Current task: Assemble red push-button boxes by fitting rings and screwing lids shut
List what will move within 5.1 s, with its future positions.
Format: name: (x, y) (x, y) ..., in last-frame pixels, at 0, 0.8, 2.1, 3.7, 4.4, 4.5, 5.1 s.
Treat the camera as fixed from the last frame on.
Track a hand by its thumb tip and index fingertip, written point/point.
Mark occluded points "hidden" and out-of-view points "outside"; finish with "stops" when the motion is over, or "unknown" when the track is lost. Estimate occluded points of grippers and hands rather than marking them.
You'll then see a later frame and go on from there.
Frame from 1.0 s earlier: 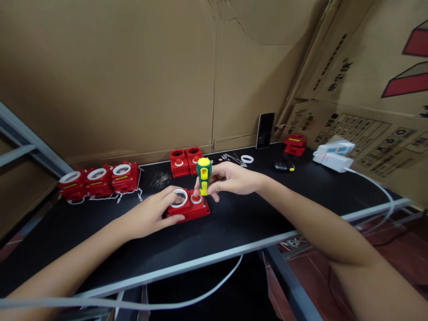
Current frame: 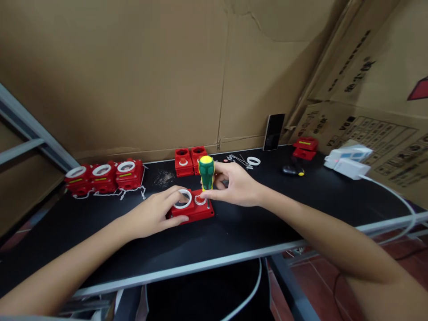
green and yellow screwdriver: (207, 181) (205, 176) (248, 151) (249, 177) stops
white string: hidden hidden (213, 165) (213, 165) (213, 165) (213, 165) (223, 148)
right hand: (193, 204)/(210, 185) (186, 194)/(207, 183) (241, 159)/(248, 162) (229, 167)/(229, 160) (220, 167)/(216, 169) (218, 169)/(216, 171) (227, 145)/(226, 146)

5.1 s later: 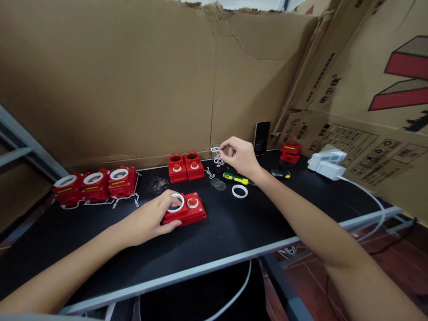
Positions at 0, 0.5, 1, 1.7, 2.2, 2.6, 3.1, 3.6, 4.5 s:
white string: (216, 154) (219, 163) (198, 188) (192, 203) (183, 199) (174, 183) (166, 201) (167, 204) (173, 204)
white string: (218, 160) (217, 178) (201, 204) (201, 211) (201, 214) (212, 188) (215, 162) (211, 174) hidden
left hand: (178, 220)/(179, 210) (178, 220)/(179, 209) (172, 209)/(177, 201) (173, 210)/(185, 208) (166, 202)/(177, 203) (145, 185)/(152, 190) (150, 192)/(160, 198) (159, 198)/(167, 202) (166, 202)/(163, 205)
right hand: (220, 151)/(218, 152) (222, 151)/(223, 153) (195, 181)/(201, 178) (190, 196)/(196, 190) (191, 216)/(195, 207) (211, 192)/(214, 186) (210, 161)/(217, 159) (217, 166)/(218, 166) (185, 208)/(189, 211)

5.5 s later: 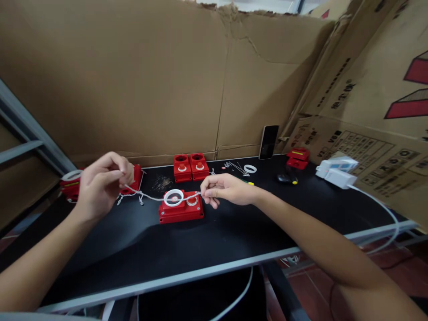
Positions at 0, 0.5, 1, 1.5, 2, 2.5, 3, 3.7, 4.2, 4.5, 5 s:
white string: (160, 199) (184, 223) (186, 228) stops
left hand: (129, 173)/(121, 178) (184, 218)/(188, 209) (191, 218)/(186, 220) (189, 212)/(182, 215) (188, 210)/(181, 211) (191, 213)/(185, 213) (188, 213)/(185, 216) (189, 215)/(188, 219) stops
right hand: (200, 197)/(204, 196) (195, 213)/(198, 214) (195, 205)/(196, 206) (194, 217)/(198, 208) (190, 226)/(193, 214) (190, 224)/(194, 211) (191, 226)/(194, 216) stops

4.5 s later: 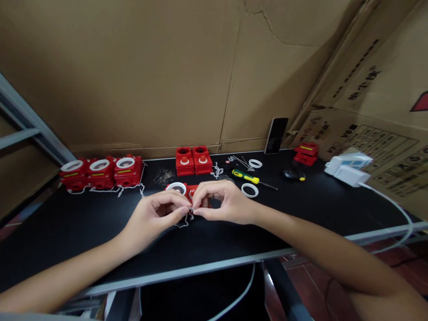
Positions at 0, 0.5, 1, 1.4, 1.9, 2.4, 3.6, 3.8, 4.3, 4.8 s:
left hand: (189, 209)/(191, 214) (191, 209)/(190, 213) (193, 212)/(187, 214) (194, 212)/(189, 213) (195, 213)/(185, 216) (196, 215)/(189, 216) (188, 211)/(187, 217) (186, 211)/(186, 217) (183, 208)/(186, 215) (183, 208)/(188, 214)

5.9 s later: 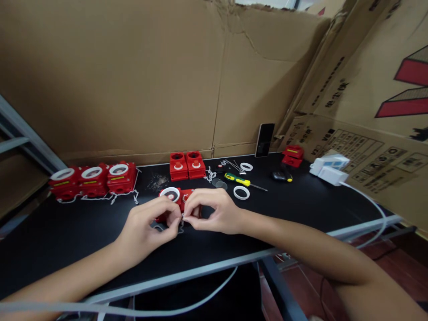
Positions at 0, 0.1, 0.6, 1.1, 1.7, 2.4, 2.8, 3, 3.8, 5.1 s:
white string: (181, 227) (180, 227) (180, 229) (182, 231) (181, 231) (181, 230) (180, 228) (180, 226) (180, 230) (180, 237)
left hand: (176, 215)/(176, 225) (176, 216)/(177, 225) (176, 215)/(181, 221) (174, 218)/(180, 223) (172, 219)/(176, 227) (171, 216)/(177, 222) (176, 213)/(179, 220) (178, 213)/(179, 220) (183, 221)/(181, 224) (190, 223)/(179, 225)
right hand: (183, 223)/(186, 222) (183, 225)/(186, 222) (184, 227)/(185, 226) (183, 229)/(185, 227) (183, 231)/(183, 232) (181, 226)/(183, 225) (185, 223)/(186, 224) (185, 223)/(186, 224) (186, 221)/(186, 221) (188, 223)/(188, 224)

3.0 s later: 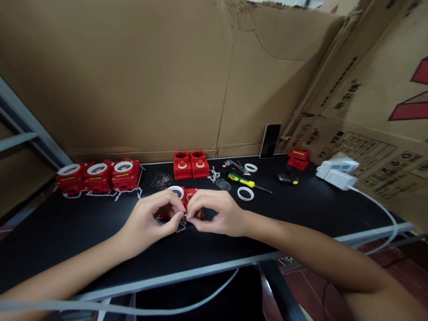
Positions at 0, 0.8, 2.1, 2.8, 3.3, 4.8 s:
white string: (183, 226) (184, 229) (184, 237) (185, 236) (186, 237) (182, 234)
left hand: (181, 212)/(182, 219) (187, 220)/(184, 223) (194, 223)/(183, 224) (194, 231)/(180, 225) (184, 229)/(178, 226) (183, 218)/(179, 225)

